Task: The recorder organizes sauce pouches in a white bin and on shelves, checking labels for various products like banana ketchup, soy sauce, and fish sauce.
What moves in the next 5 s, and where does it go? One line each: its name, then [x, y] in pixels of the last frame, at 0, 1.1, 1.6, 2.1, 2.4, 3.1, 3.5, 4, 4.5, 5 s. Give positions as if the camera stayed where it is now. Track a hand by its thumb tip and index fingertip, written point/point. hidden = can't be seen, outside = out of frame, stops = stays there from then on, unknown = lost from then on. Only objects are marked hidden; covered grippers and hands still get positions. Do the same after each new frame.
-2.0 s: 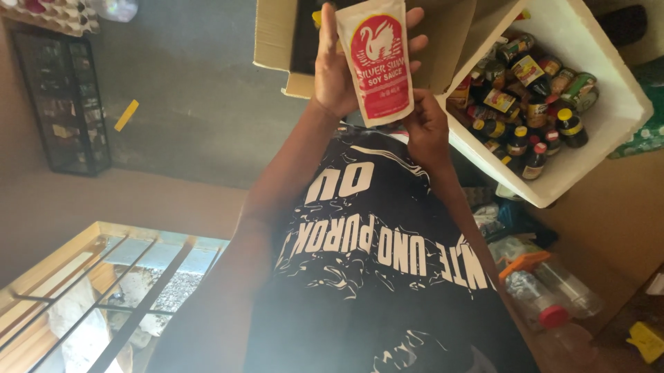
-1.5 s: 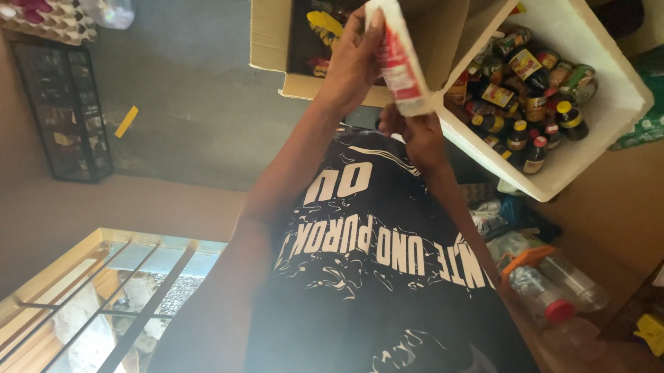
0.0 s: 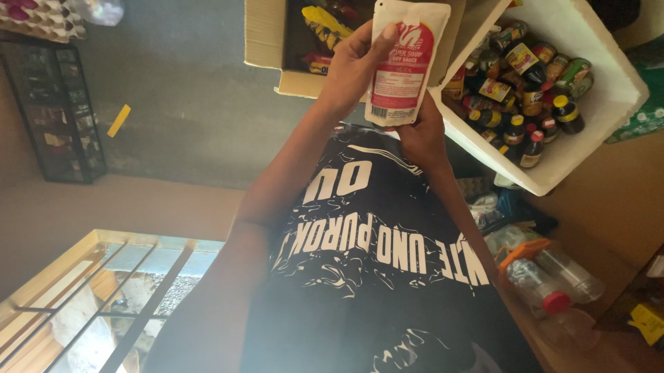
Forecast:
red and white Silver Swan soy sauce pouch: [403, 62] [376, 54] [380, 56] [387, 54] [388, 53] [394, 48] [394, 38] [463, 18] outside hidden
left hand: [385, 38]/[401, 36] [355, 28]/[396, 21] [351, 26]/[408, 19] [378, 38]/[393, 42] [372, 36]/[387, 41] [401, 110]/[395, 51] [401, 110]/[402, 49] [455, 97]/[476, 65] [590, 16]/outside unknown
right hand: [386, 115]/[395, 89] [394, 112]/[392, 103] [386, 114]/[416, 78] [406, 107]/[415, 95] [417, 107]/[418, 96] [408, 103]/[424, 102] [419, 101]/[430, 89] [466, 73]/[491, 50] [533, 4]/outside unknown

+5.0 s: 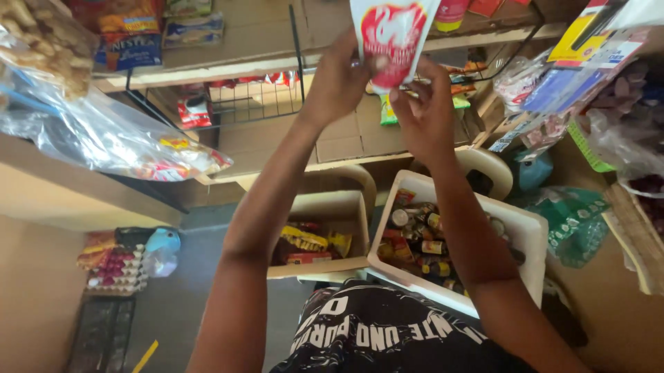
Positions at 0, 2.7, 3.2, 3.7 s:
right hand: [394, 95]/[414, 65] [428, 34]/[431, 31] unknown

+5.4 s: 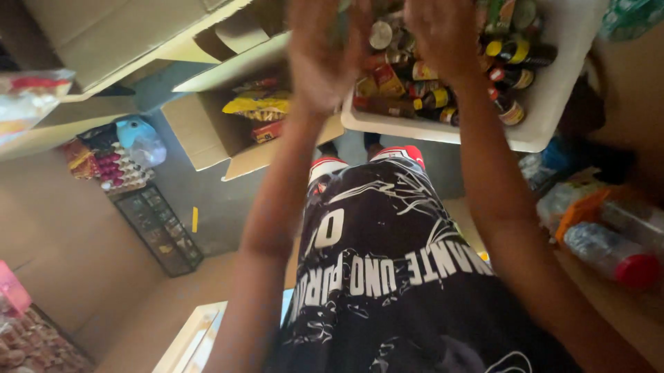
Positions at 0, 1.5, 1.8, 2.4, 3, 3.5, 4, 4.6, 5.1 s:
yellow, red and blue Mang Tomas sauce pouch: [387, 82] [394, 80] [402, 69] [318, 117] [303, 117] [308, 118] [303, 123] [300, 117] [306, 113]
left hand: [363, 18]/[363, 9] [387, 94]/[385, 87] [384, 97]/[385, 98] [293, 101]/[315, 115] [292, 102]/[312, 100] [305, 110]/[317, 98] [321, 127]/[317, 102] [329, 136]/[314, 98] [330, 134]/[301, 91]
right hand: [408, 33]/[414, 21] [400, 84]/[408, 76] [417, 95]/[411, 88] [344, 134]/[338, 130] [327, 153]/[322, 132] [328, 146]/[338, 111] [338, 143]/[330, 126] [345, 130]/[338, 124] [339, 132]/[344, 127]

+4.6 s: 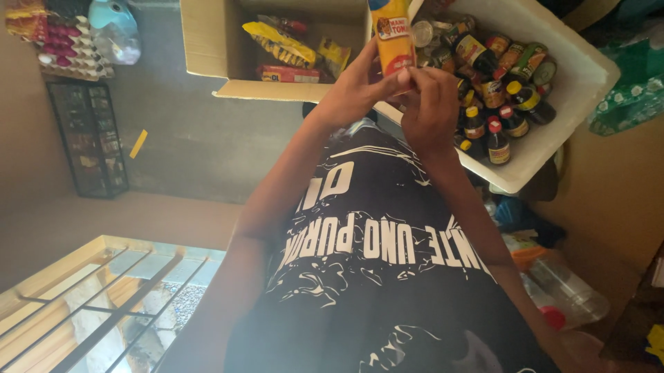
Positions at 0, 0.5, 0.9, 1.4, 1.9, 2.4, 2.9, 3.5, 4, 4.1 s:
yellow, red and blue Mang Tomas sauce pouch: [392, 37] [400, 36] [392, 46] [398, 50] [397, 51] [391, 51] [434, 39] [435, 50] stops
left hand: [403, 77]/[398, 34] [401, 78]/[388, 19] [391, 54]/[396, 48] [406, 67]/[398, 44] [402, 71]/[396, 54] [392, 66]/[388, 55] [382, 76]/[387, 15] [417, 71]/[412, 11] [413, 82]/[407, 20] [412, 82]/[403, 16]
right hand: [410, 85]/[412, 72] [405, 82]/[415, 80] [398, 93]/[421, 71] [400, 104]/[418, 88] [409, 98]/[423, 94] [397, 104]/[404, 89] [435, 81]/[445, 65] [400, 96]/[419, 70] [406, 93]/[433, 70] [408, 91]/[455, 53]

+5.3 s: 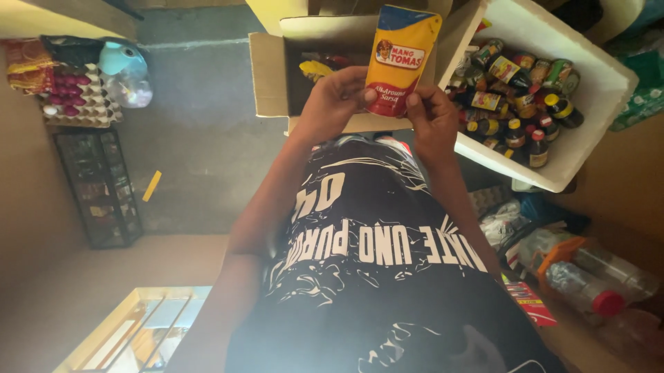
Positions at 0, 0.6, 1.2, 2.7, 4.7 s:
yellow, red and blue Mang Tomas sauce pouch: [400, 62] [410, 55] outside hidden hidden
left hand: [375, 94]/[377, 71] [381, 85]/[385, 64] outside unknown
right hand: [411, 97]/[407, 96] [412, 94]/[417, 82] outside unknown

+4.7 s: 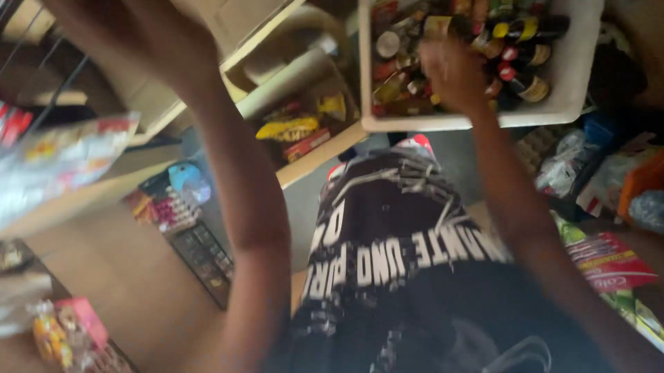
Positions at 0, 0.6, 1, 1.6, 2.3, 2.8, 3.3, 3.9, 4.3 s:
left hand: outside [403, 74]/[401, 69] [402, 63]/[399, 58] [392, 94]/[386, 91] [395, 84]/[399, 85] [389, 71]/[400, 67] [384, 74]/[386, 62] [378, 73]/[384, 67] [389, 76]/[387, 64]
right hand: [424, 70]/[428, 70] [410, 80]/[410, 73] [398, 82]/[399, 72] [402, 80]/[404, 68] [407, 107]/[404, 94] [413, 106]/[412, 87] [406, 114]/[406, 96] [402, 142]/[398, 99] [400, 130]/[411, 108]

